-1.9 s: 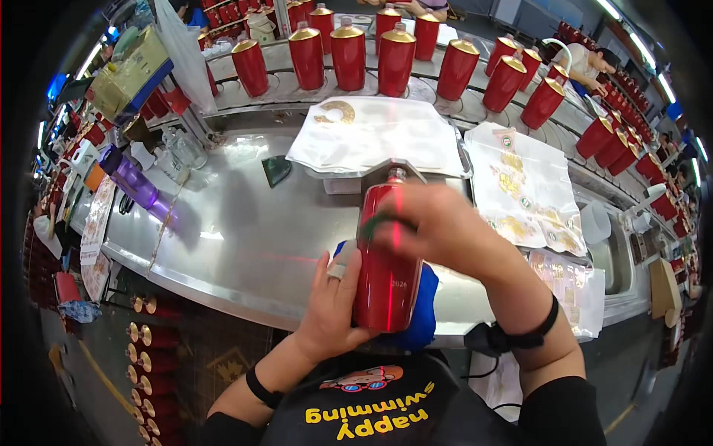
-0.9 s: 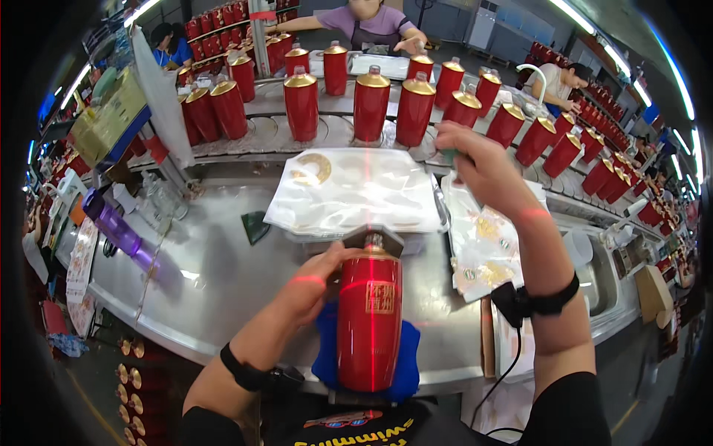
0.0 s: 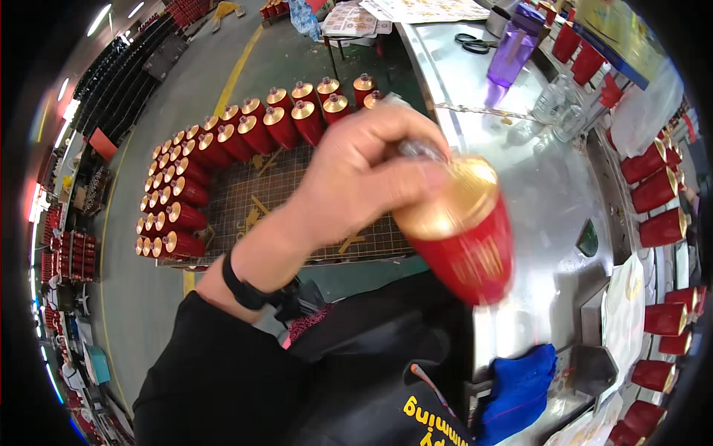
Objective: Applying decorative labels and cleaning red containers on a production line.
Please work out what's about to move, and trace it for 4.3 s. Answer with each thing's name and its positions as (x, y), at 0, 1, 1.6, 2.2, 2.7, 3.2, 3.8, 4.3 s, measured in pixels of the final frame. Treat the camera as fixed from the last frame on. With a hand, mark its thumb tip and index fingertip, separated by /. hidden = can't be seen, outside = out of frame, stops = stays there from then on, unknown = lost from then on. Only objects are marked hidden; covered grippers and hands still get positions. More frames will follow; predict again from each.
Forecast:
red bottle with gold shoulder: (459, 229) (216, 170) hidden hidden hidden hidden hidden hidden
red bottle with gold shoulder: hidden hidden hidden (593, 318) (569, 296) (563, 293) stops
gold ring-shaped decal: (612, 258) (612, 258) (612, 258) (612, 258) (612, 258) (612, 258) (608, 307) (603, 350)
left hand: (438, 183)/(437, 158) (205, 159)/(199, 164) (213, 150)/(197, 147) (545, 366)/(630, 263) (521, 337)/(589, 253) (509, 336)/(589, 259) (516, 333)/(583, 255) (535, 327)/(578, 237)

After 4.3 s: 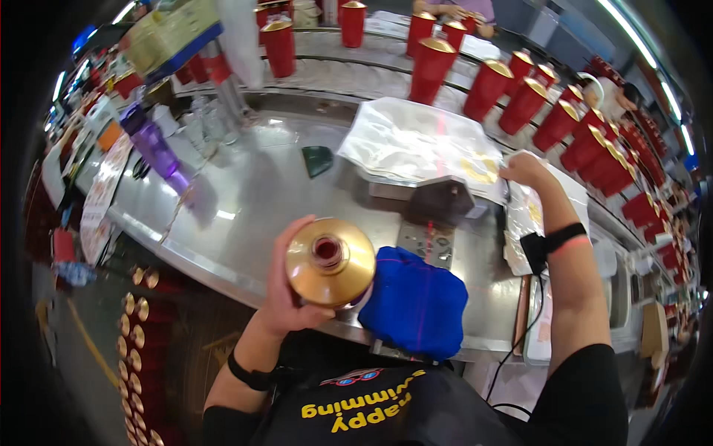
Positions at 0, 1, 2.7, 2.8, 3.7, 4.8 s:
red bottle with gold shoulder: (330, 264) (336, 267) (324, 235) (327, 237) (339, 254) (327, 239)
gold ring-shaped decal: (481, 168) (514, 170) (524, 199) (524, 199) (353, 236) (267, 212)
left hand: (340, 316)/(298, 215) (349, 310)/(302, 229) (350, 260)/(286, 210) (356, 268)/(285, 215) (360, 293)/(317, 225) (311, 248)/(311, 198)
right hand: (494, 173)/(512, 173) (521, 167)/(524, 174) (535, 182)/(532, 196) (534, 183)/(531, 199) (443, 193)/(438, 196) (363, 208)/(359, 222)

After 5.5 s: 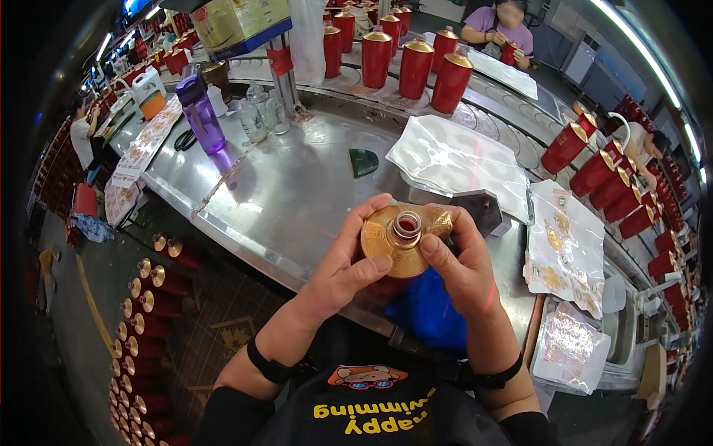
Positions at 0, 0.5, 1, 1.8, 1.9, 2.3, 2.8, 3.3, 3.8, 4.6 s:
red bottle with gold shoulder: (396, 248) (398, 246) (398, 247) (401, 248) (401, 249) (400, 248) (401, 250) (405, 251) (410, 246) (414, 243)
gold ring-shaped decal: (410, 232) (413, 232) (413, 232) (415, 234) (415, 233) (418, 229) (419, 232) (422, 228) (426, 227) (433, 227)
left hand: (390, 260)/(388, 199) (383, 250)/(390, 201) (384, 249)/(391, 199) (387, 247)/(396, 204) (385, 241)/(395, 205) (381, 214)/(396, 199) (389, 212)/(403, 205) (401, 253)/(396, 205) (411, 261)/(394, 207) (426, 293)/(409, 245)

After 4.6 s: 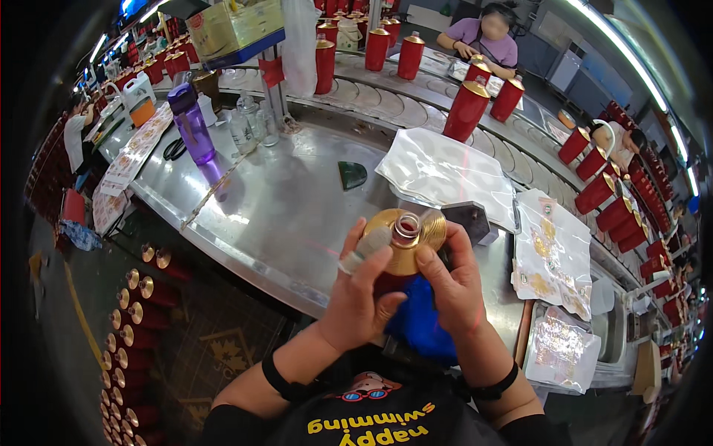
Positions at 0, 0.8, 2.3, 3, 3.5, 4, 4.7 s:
red bottle with gold shoulder: (397, 248) (399, 252) (394, 265) stops
gold ring-shaped decal: (414, 232) (418, 240) (395, 262) stops
left hand: (409, 296)/(391, 249) (401, 277)/(365, 223) (372, 240)/(351, 182) (380, 268)/(374, 203) (381, 266)/(384, 212) (392, 281)/(380, 211) (385, 272)/(383, 216)
right hand: (421, 250)/(422, 229) (421, 252)/(422, 236) (433, 264)/(423, 239) (424, 297)/(436, 245) (409, 271)/(417, 223) (411, 268)/(411, 223) (421, 262)/(410, 226)

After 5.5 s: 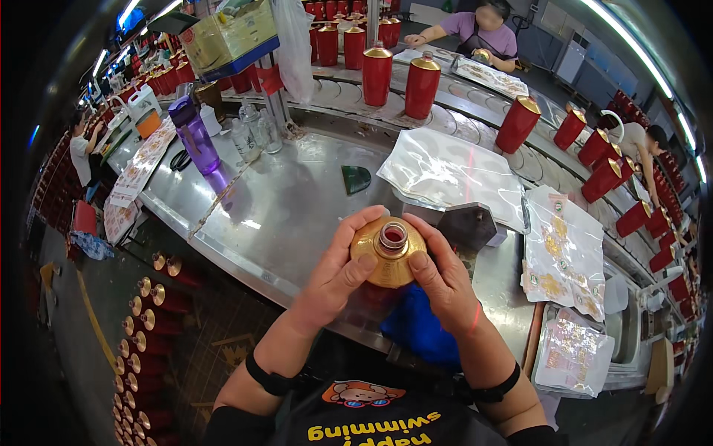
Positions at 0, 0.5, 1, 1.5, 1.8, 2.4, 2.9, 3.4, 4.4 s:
left hand: (371, 256)/(379, 211) (375, 260)/(377, 211) (378, 266)/(376, 210) (381, 283)/(366, 211) (398, 296)/(355, 221) (377, 288)/(358, 254) (372, 267)/(363, 228) (376, 261)/(372, 221) (379, 257)/(384, 211)

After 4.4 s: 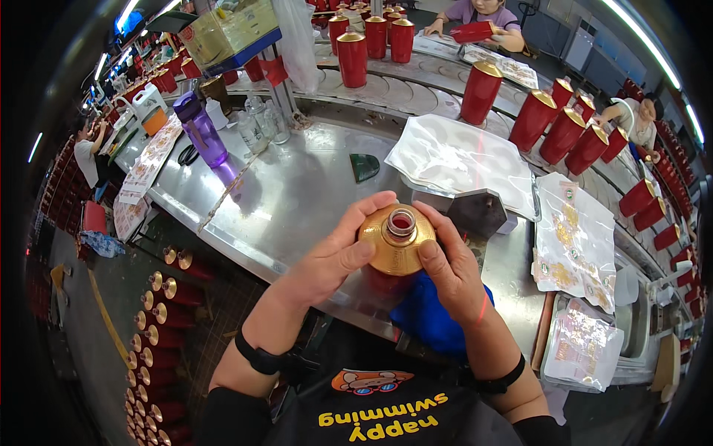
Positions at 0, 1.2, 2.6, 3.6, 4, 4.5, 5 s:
red bottle with gold shoulder: (396, 246) (398, 245) (407, 242) (396, 242) (391, 237) (389, 240) (386, 235)
green plastic scraper: hidden hidden hidden (454, 238) (436, 219) (432, 193) (422, 185)
left hand: (385, 245)/(391, 198) (397, 259)/(393, 204) (413, 289)/(424, 275) (409, 280)/(377, 201) (410, 279)/(374, 200) (396, 270)/(380, 200) (393, 263)/(374, 197)
right hand: (420, 246)/(417, 208) (424, 245)/(420, 208) (438, 244)/(429, 209) (454, 211)/(463, 209) (439, 191)/(442, 180) (428, 173)/(434, 165) (422, 186)/(425, 162)

